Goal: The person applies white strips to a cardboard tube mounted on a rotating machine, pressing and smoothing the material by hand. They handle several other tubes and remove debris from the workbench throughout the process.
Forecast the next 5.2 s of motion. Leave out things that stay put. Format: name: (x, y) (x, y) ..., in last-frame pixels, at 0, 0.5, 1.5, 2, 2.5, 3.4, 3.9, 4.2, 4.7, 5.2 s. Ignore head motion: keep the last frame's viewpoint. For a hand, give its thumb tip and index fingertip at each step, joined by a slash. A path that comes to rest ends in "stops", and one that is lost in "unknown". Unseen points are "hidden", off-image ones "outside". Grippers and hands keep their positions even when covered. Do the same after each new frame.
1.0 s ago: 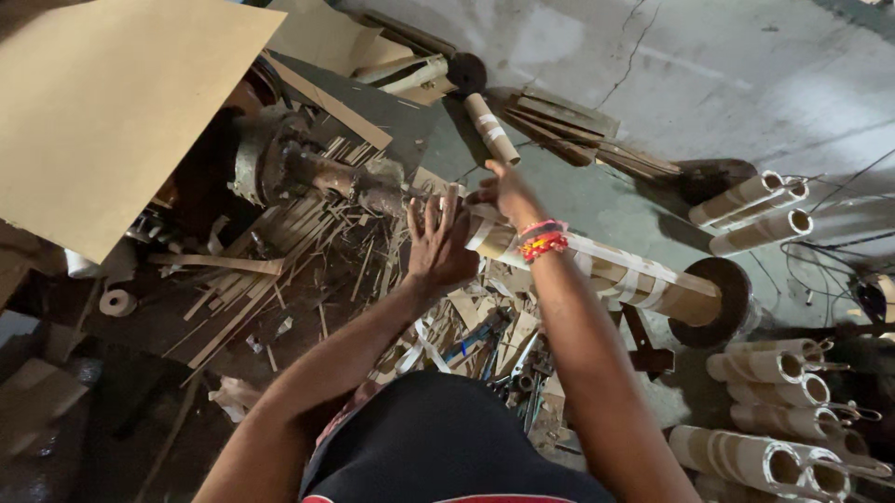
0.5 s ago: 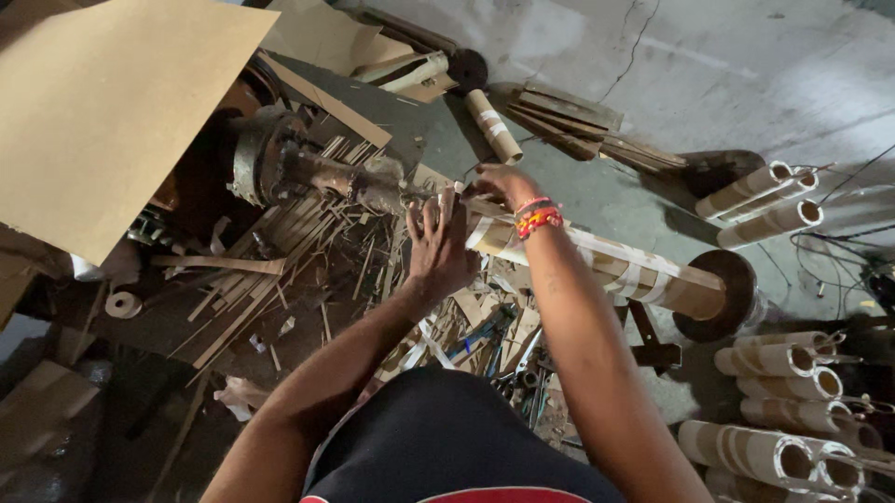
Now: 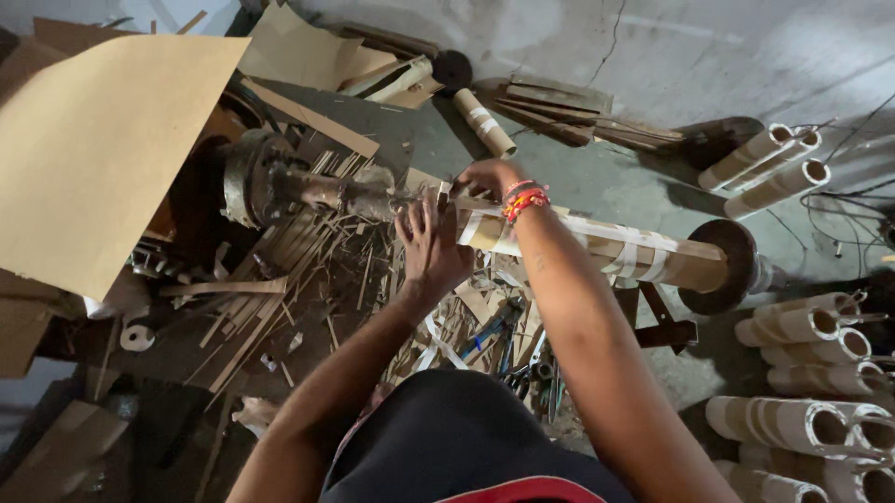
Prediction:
cardboard tube wrapped in white strips: (598, 247) (598, 247) (594, 254) (592, 253) (592, 255) (576, 258) (578, 256) (576, 258) (585, 255) (583, 253)
left hand: (462, 248)/(447, 196) (453, 249)/(448, 204) (436, 223)/(415, 185) (429, 221)/(410, 188) (469, 246)/(459, 203) (472, 266)/(481, 211) (464, 274)/(481, 218) (457, 279)/(482, 225) (437, 347)/(430, 305) (452, 402)/(425, 364)
right hand: (455, 185)/(454, 193) (466, 181)/(467, 190) (483, 202)/(497, 169) (501, 171)/(494, 169) (500, 151)/(486, 163) (623, 278)/(669, 247) (668, 280)/(718, 250) (679, 280)/(728, 255) (736, 303)/(805, 289) (718, 291)/(761, 266)

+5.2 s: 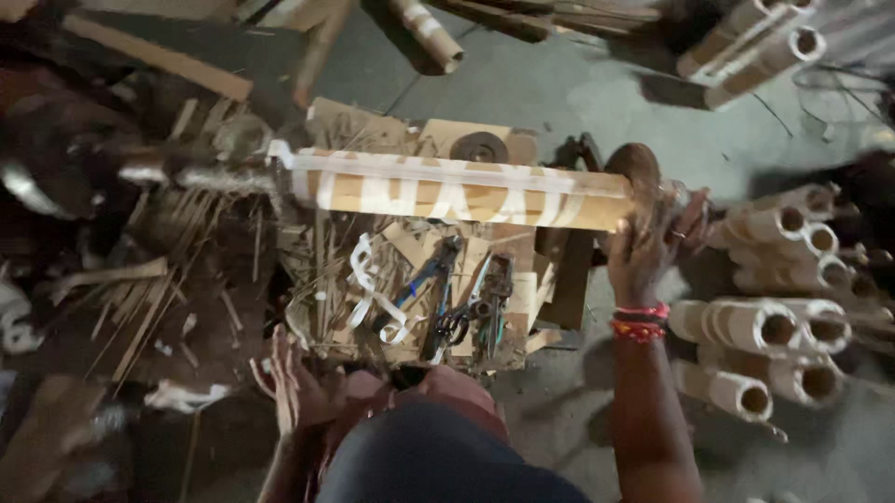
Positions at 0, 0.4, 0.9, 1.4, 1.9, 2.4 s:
left hand: (339, 366)/(292, 335) (344, 359)/(292, 328) (347, 365)/(298, 331) (346, 350)/(298, 320) (308, 199)/(290, 200) (305, 196)/(293, 202)
right hand: (623, 219)/(671, 185) (623, 211)/(665, 175) (629, 197)/(661, 167) (630, 200)/(648, 167) (631, 189)/(657, 167) (631, 186)/(670, 168)

